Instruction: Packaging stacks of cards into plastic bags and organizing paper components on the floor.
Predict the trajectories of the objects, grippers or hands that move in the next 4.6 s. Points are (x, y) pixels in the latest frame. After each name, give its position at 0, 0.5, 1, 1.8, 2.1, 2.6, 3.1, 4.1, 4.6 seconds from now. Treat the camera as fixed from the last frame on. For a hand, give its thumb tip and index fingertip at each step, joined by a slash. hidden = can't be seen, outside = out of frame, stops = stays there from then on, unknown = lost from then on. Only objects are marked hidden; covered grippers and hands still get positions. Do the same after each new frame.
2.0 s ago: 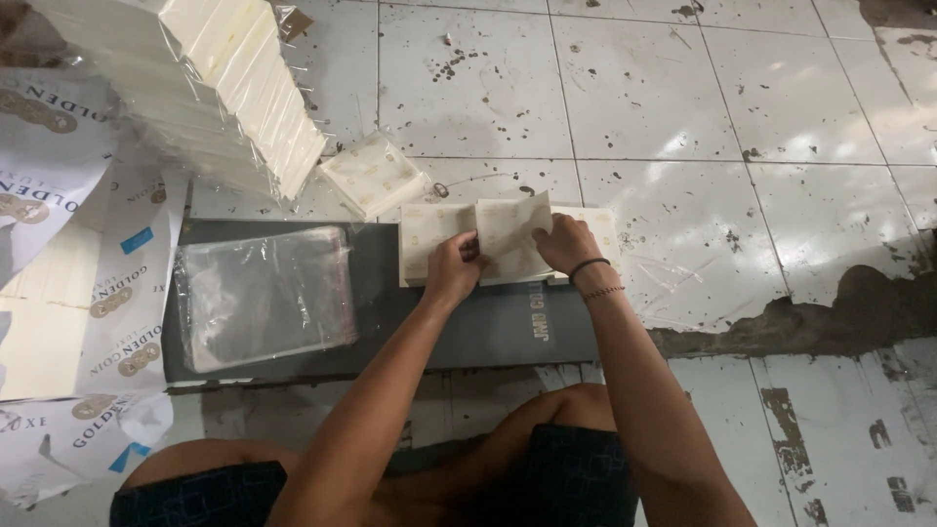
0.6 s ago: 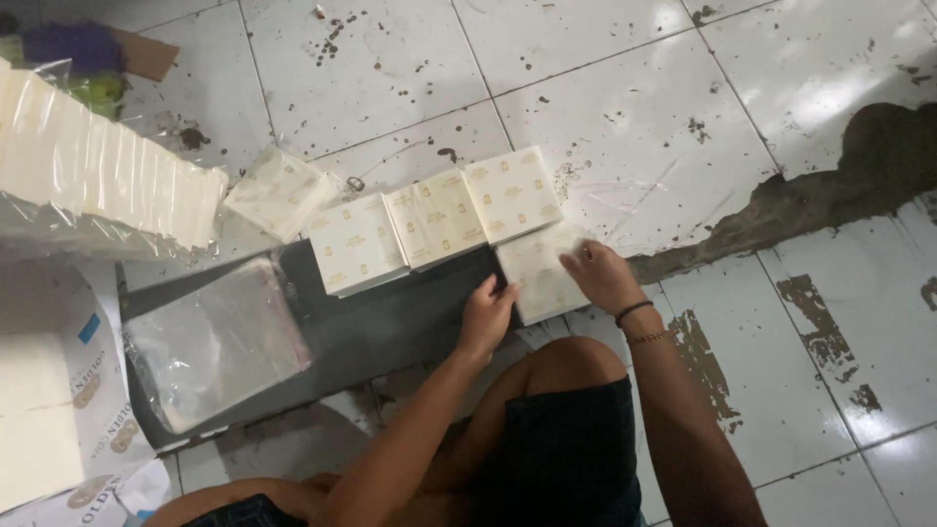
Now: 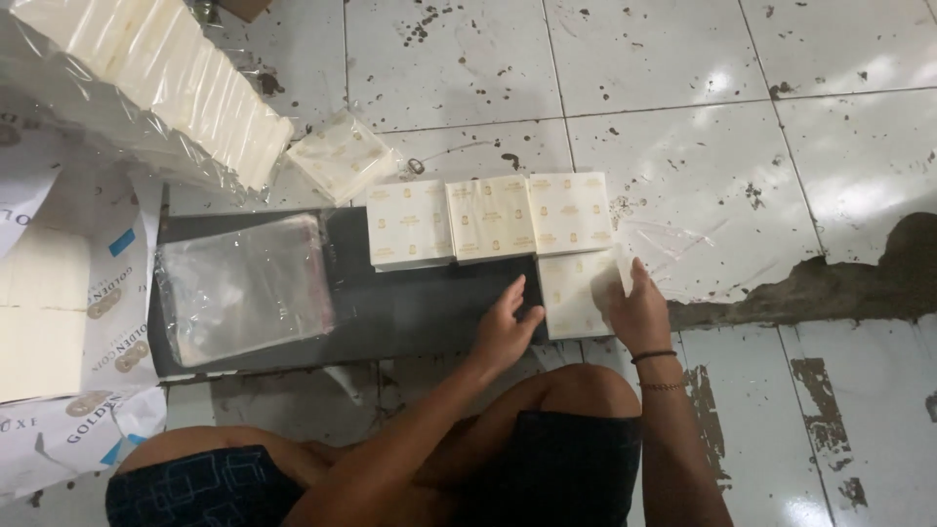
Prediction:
stack of gold-printed paper squares: (580, 294) (580, 294) (579, 289) (600, 271) (511, 203) (493, 210) (493, 210) (494, 214) (582, 198)
left hand: (542, 308)/(518, 275) (461, 297)/(460, 270) (562, 308)/(537, 293) (434, 221)/(434, 198) (431, 221)/(425, 210) (434, 220)/(432, 203) (444, 226)/(437, 204) (442, 233)/(434, 209) (446, 231)/(438, 202)
right hand: (612, 283)/(635, 261) (569, 254)/(583, 228) (611, 265)/(619, 271) (605, 250)/(612, 251) (525, 187)/(546, 192) (491, 203)/(525, 202) (510, 209)/(533, 202) (516, 198)/(533, 195) (609, 187)/(618, 181)

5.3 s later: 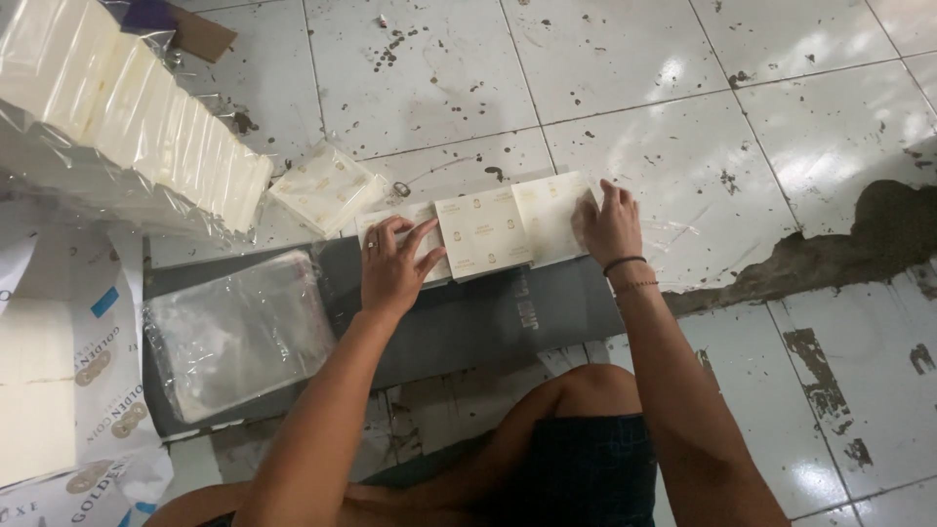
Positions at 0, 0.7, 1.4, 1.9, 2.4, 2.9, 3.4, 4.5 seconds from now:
thin bunch of gold-printed paper squares: (483, 231) (483, 231) (563, 215) (557, 208) (557, 208) hidden hidden hidden
gold-printed paper sheet: hidden hidden (481, 234) (481, 234) (479, 234) (567, 212) (555, 218) (559, 209)
left hand: (445, 251)/(433, 222) (443, 251)/(431, 224) (439, 250)/(431, 224) (439, 251)/(430, 225) (439, 250)/(428, 225) (437, 251)/(427, 227) (537, 279)/(537, 226) (421, 251)/(402, 213)
right hand: (584, 205)/(596, 184) (512, 235)/(523, 225) (600, 216)/(610, 206) (539, 231)/(539, 214) (520, 226)/(519, 216) (604, 203)/(609, 197) (598, 212)/(597, 201) (476, 252)/(467, 218)

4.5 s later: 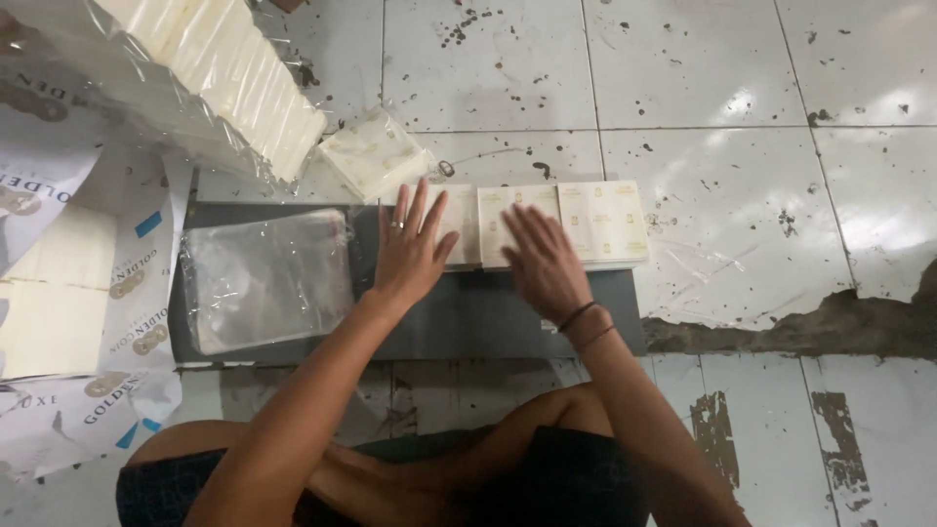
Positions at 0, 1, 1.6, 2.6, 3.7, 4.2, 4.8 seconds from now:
left hand: (458, 235)/(446, 193) (480, 240)/(493, 209) (475, 243)/(490, 211) (505, 238)/(516, 201) (562, 245)/(575, 219) (514, 244)/(518, 214) (447, 248)/(426, 214)
right hand: (512, 246)/(510, 210) (474, 262)/(474, 236) (498, 249)/(491, 225) (624, 209)/(647, 203) (576, 262)/(568, 239) (570, 253)/(560, 235) (481, 239)/(483, 228)

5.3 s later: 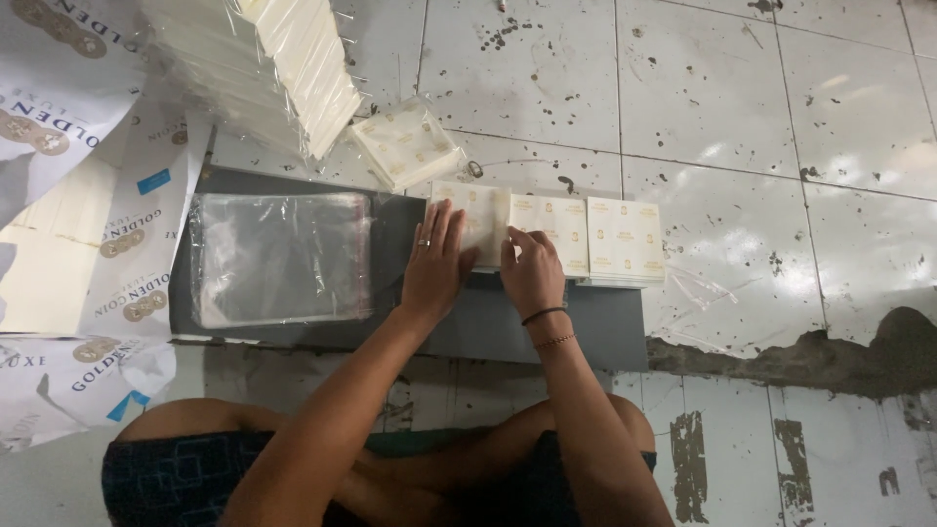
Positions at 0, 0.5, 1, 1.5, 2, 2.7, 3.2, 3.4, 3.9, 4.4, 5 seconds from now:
gold-printed paper sheet: (468, 225) (474, 224) (561, 233) (548, 236) stops
left hand: (477, 250)/(461, 213) (476, 251)/(460, 213) (499, 247)/(505, 220) (504, 241)/(514, 222) (508, 244)/(521, 214) (506, 247)/(517, 213) (506, 248)/(518, 212) (506, 247)/(518, 212) (505, 252)/(512, 209) (506, 250)/(511, 208) (503, 249)/(506, 203)
right hand: (509, 244)/(511, 230) (501, 230)/(506, 233) (599, 242)/(602, 245) (584, 244)/(592, 237) (544, 264)/(535, 241) (535, 256)/(532, 239) (520, 259)/(518, 238) (521, 258)/(518, 239) (515, 240)/(507, 231) (511, 237)/(508, 236) (501, 233)/(510, 230)

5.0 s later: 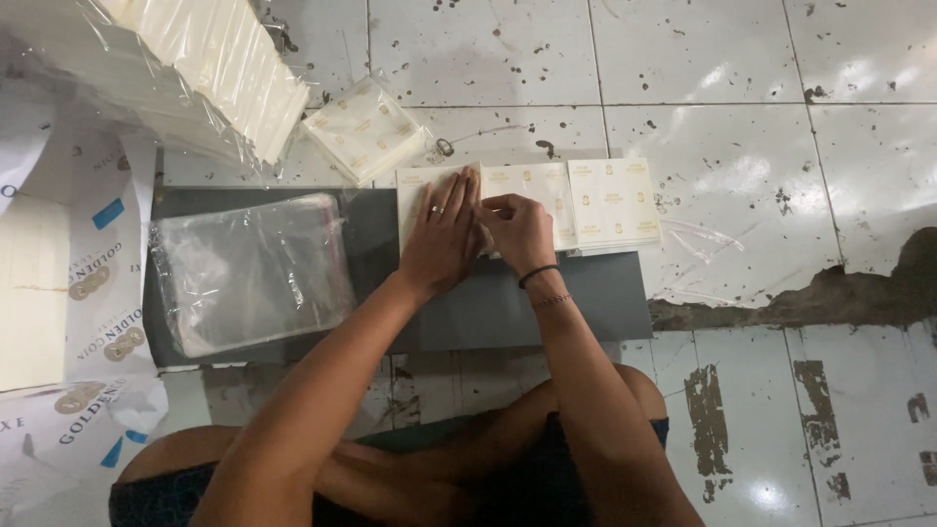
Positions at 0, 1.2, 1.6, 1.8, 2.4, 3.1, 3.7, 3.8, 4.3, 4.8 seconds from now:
gold-printed paper sheet: (527, 202) (527, 202) (527, 204) (607, 204) stops
left hand: (481, 230)/(477, 179) (485, 225)/(495, 194) (496, 232)/(496, 193) (493, 233)/(496, 194) (494, 231)/(496, 191) (496, 231)/(497, 190) (493, 231)/(492, 187) (493, 232)/(492, 186) (528, 227)/(526, 185) (604, 250)/(597, 212)
right hand: (477, 212)/(488, 207) (538, 218)/(538, 198) (540, 221)/(538, 207) (635, 185)/(652, 173) (564, 207)/(608, 161) (564, 209)/(608, 161) (561, 207)/(608, 161) (561, 206)/(609, 159) (639, 189)/(660, 167) (637, 210)/(652, 200)

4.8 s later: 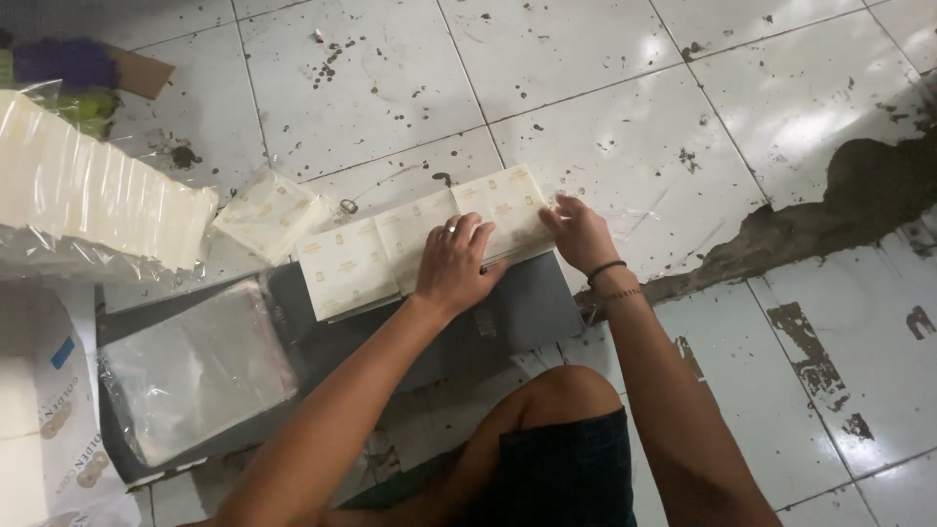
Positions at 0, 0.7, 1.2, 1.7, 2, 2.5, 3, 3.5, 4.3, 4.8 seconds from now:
stack of gold-printed paper squares: hidden (504, 214) (503, 213) (505, 212) (557, 250) (533, 298) (527, 302) (537, 302) stops
left hand: (508, 262)/(492, 228) (480, 281)/(484, 234) (481, 274)/(484, 233) (485, 284)/(478, 221) (488, 295)/(473, 262) (505, 303)/(489, 304) (522, 313)/(485, 292) (524, 325)/(504, 277) (533, 315)/(509, 276) (532, 316)/(506, 273)
right hand: (539, 214)/(557, 199) (542, 200)/(550, 189) (526, 199)/(537, 195) (525, 195)/(540, 198) (588, 237)/(592, 234) (547, 291)/(563, 285) (557, 301)/(569, 271) (564, 253)/(569, 237) (543, 230)/(547, 223) (558, 227)/(564, 220)

